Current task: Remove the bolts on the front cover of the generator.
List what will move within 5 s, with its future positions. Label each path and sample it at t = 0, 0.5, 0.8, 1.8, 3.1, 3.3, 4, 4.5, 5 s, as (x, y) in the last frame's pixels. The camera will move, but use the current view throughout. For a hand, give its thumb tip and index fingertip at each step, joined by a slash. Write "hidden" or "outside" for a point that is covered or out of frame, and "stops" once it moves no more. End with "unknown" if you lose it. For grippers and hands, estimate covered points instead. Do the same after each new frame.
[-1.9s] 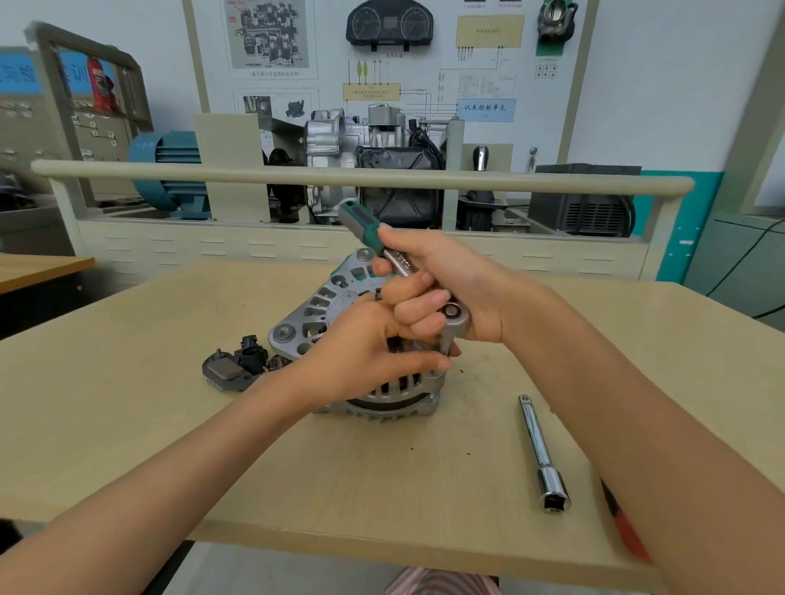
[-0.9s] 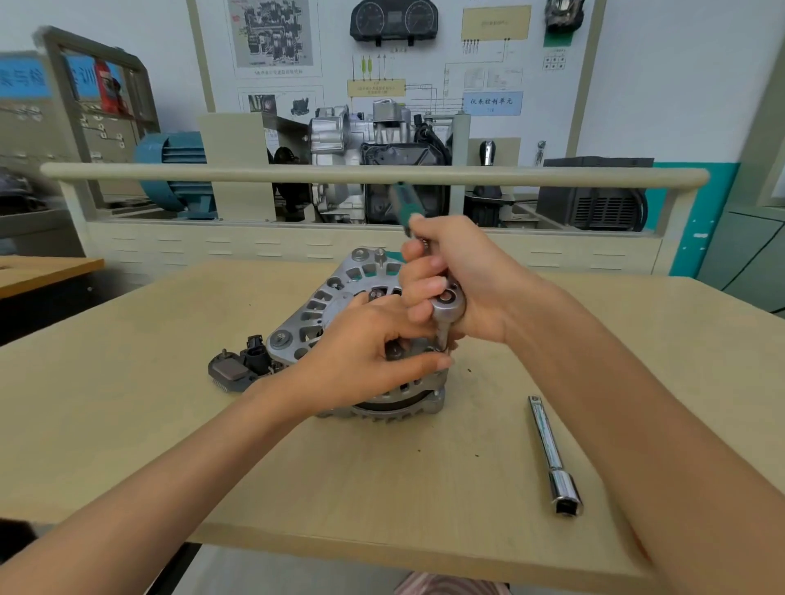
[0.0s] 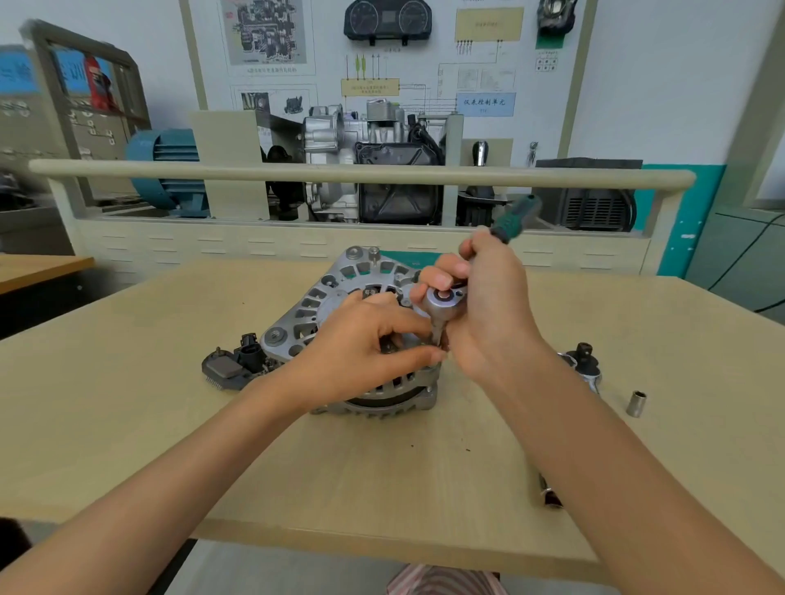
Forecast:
green-handled ratchet wrench: (483, 249) (382, 256) (416, 250) (369, 262) (425, 250) (524, 282) (418, 234) (416, 236) (498, 254)
left hand: (445, 352)/(435, 358) (447, 356)/(455, 340) (452, 365)/(458, 349) (440, 350)/(454, 330) (452, 359)/(444, 358) (430, 350)/(459, 367) (444, 350)/(455, 343) (452, 354)/(448, 351) (442, 352)/(455, 344)
right hand: (465, 230)/(461, 245) (353, 248)/(378, 265) (396, 229)/(405, 260) (340, 253)/(364, 268) (418, 217)/(402, 253) (469, 266)/(461, 266) (387, 250)/(400, 263) (392, 231)/(386, 262) (461, 250)/(458, 243)

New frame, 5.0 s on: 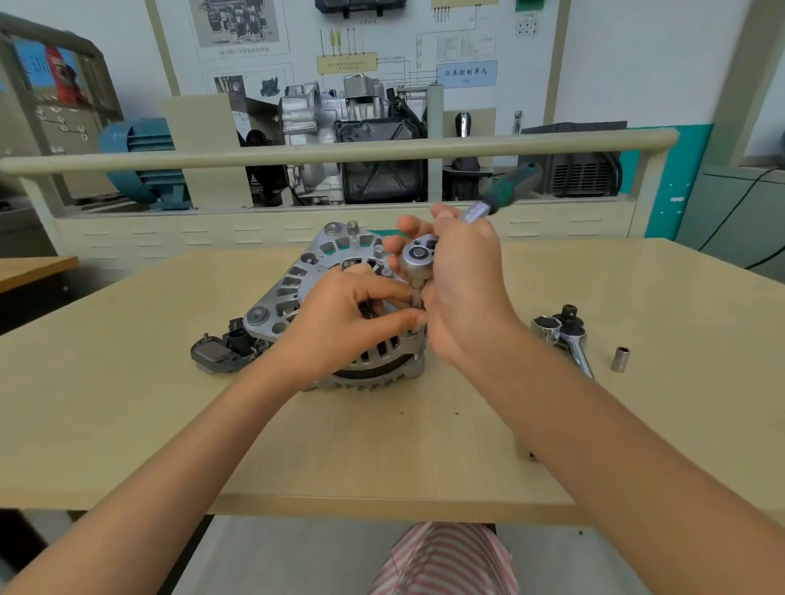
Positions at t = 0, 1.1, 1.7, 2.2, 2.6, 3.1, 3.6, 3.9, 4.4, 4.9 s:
green-handled ratchet wrench: (472, 215) (479, 224) (427, 201) (338, 232) (500, 236) (469, 219) (440, 202) (349, 221) (517, 245) (511, 241)
left hand: (424, 317)/(435, 308) (430, 313)/(435, 309) (436, 311)/(444, 317) (426, 314)/(437, 306) (438, 319)/(445, 329) (432, 315)/(431, 317) (434, 316)/(430, 321) (438, 315)/(451, 305) (448, 321)/(438, 343) (428, 316)/(441, 329)
right hand: (436, 214)/(431, 206) (437, 216)/(429, 211) (400, 188)/(403, 185) (299, 238)/(293, 252) (470, 211)/(476, 216) unknown

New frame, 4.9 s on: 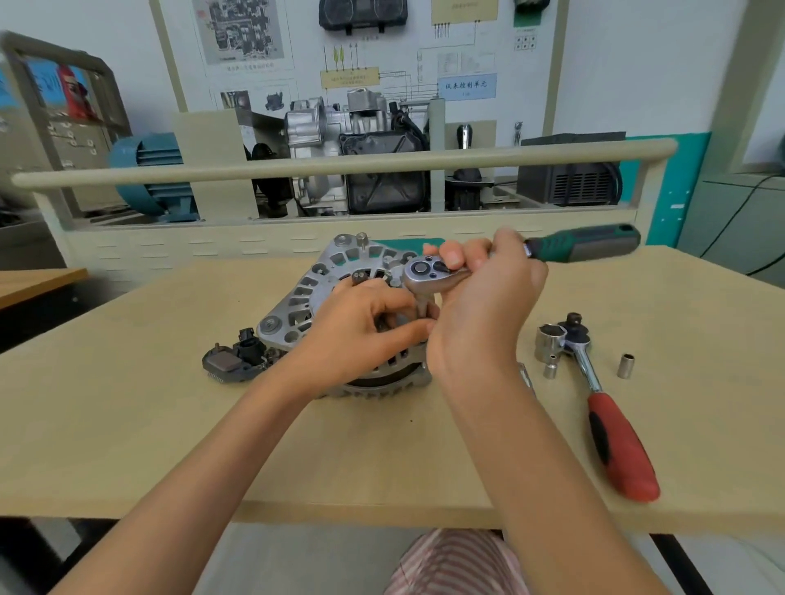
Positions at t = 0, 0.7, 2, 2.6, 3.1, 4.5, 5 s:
green-handled ratchet wrench: (518, 253) (380, 233) (391, 228) (417, 223) (405, 224) (370, 229) (489, 236)
left hand: (437, 325)/(451, 338) (445, 329)/(452, 328) (441, 326)/(440, 337) (437, 324)/(435, 336) (446, 326)/(431, 340) (437, 322)/(441, 312) (429, 324)/(439, 322)
right hand: (486, 244)/(489, 240) (344, 227)/(349, 229) (356, 220)/(352, 217) (388, 221)/(397, 220) (371, 217)/(372, 218) (353, 247)/(325, 265) (454, 225)/(443, 227)

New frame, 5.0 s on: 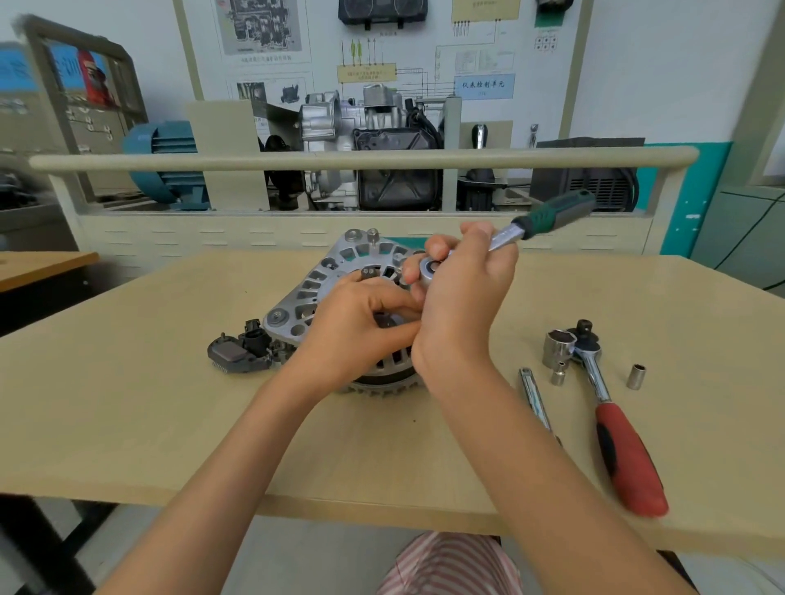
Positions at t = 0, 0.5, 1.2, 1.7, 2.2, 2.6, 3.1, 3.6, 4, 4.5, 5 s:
green-handled ratchet wrench: (503, 237) (442, 212) (508, 241) (428, 211) (452, 216) (527, 260) (393, 225) (451, 215) (498, 234) (501, 234) (489, 223)
silver generator (alternator): (357, 314) (356, 313) (359, 314) (359, 313) (359, 312) (358, 312) (358, 312) (358, 310) (356, 311) (360, 309) (371, 291)
left hand: (437, 324)/(448, 322) (442, 325)/(452, 313) (429, 327)/(442, 339) (449, 330)/(436, 325) (442, 326)/(447, 319) (440, 327)/(443, 318) (443, 331)/(446, 322) (442, 327)/(447, 315) (441, 333)/(435, 321) (396, 394)/(413, 309) (409, 363)/(421, 287)
right hand: (468, 224)/(456, 226) (410, 212)/(420, 230) (469, 224)/(448, 250) (396, 222)/(412, 237) (434, 202)/(426, 232) (482, 241)/(470, 233) (372, 213)/(372, 247) (438, 203)/(420, 228) (473, 218)/(453, 240) (481, 222)/(458, 240) (475, 213)/(459, 231)

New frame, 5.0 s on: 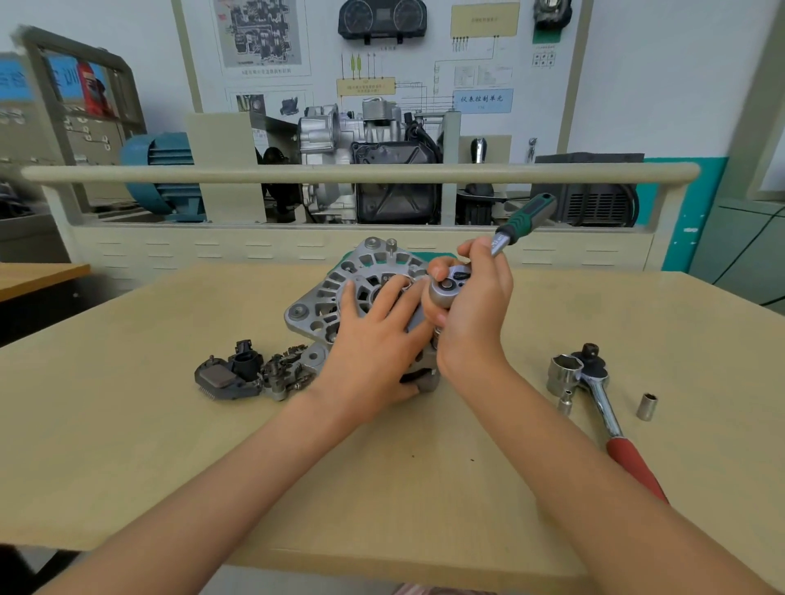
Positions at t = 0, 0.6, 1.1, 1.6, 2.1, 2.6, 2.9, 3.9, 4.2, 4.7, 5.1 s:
green-handled ratchet wrench: (493, 247) (471, 222) (484, 224) (490, 228) (427, 219) (456, 222) (497, 230) (447, 217) (437, 214) (501, 227) (467, 216)
silver generator (alternator): (368, 314) (379, 292) (382, 285) (381, 286) (385, 284) (395, 282) (388, 284) stops
left hand: (407, 390)/(420, 310) (416, 347)/(424, 284) (454, 305)/(445, 282) (445, 290)/(448, 282) (454, 290)/(449, 295) (471, 300)/(468, 289) (463, 290)/(460, 278) (459, 291)/(456, 289) (455, 287)/(450, 293) (454, 290)/(457, 287) (454, 292)/(454, 293)
right hand: (477, 236)/(461, 255) (461, 215)/(444, 230) (474, 218)/(459, 234) (473, 222)/(455, 216) (409, 216)/(438, 236) (437, 204)/(436, 220) (491, 210)/(484, 217) (434, 189)/(404, 208) (424, 187)/(391, 210) (509, 204)/(495, 201) (458, 201)/(469, 193)

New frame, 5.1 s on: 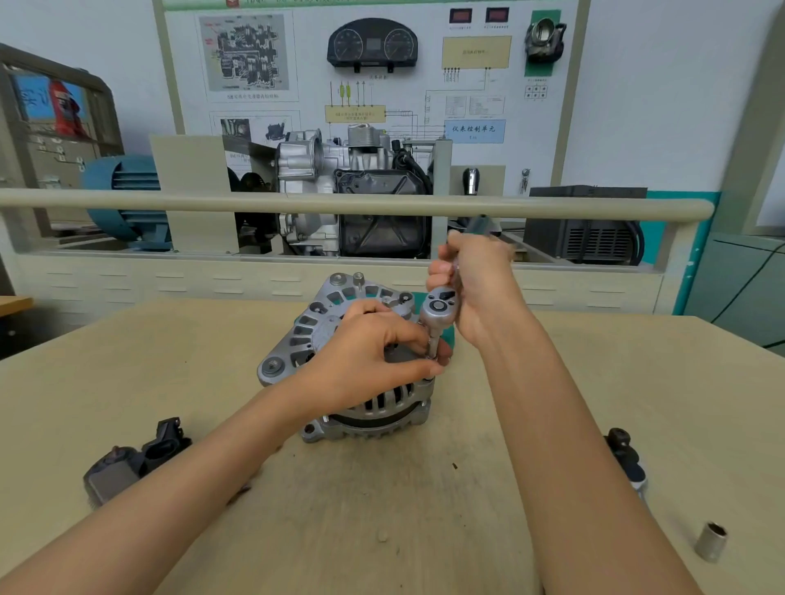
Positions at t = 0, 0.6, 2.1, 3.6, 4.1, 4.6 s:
green-handled ratchet wrench: (457, 264) (405, 269) (483, 275) (420, 266) (403, 265) (461, 266)
right hand: (447, 245)/(461, 235) (370, 267)/(361, 253) (478, 257)/(460, 255) (415, 249)/(394, 255) (399, 243)/(371, 255) (460, 257)/(445, 250)

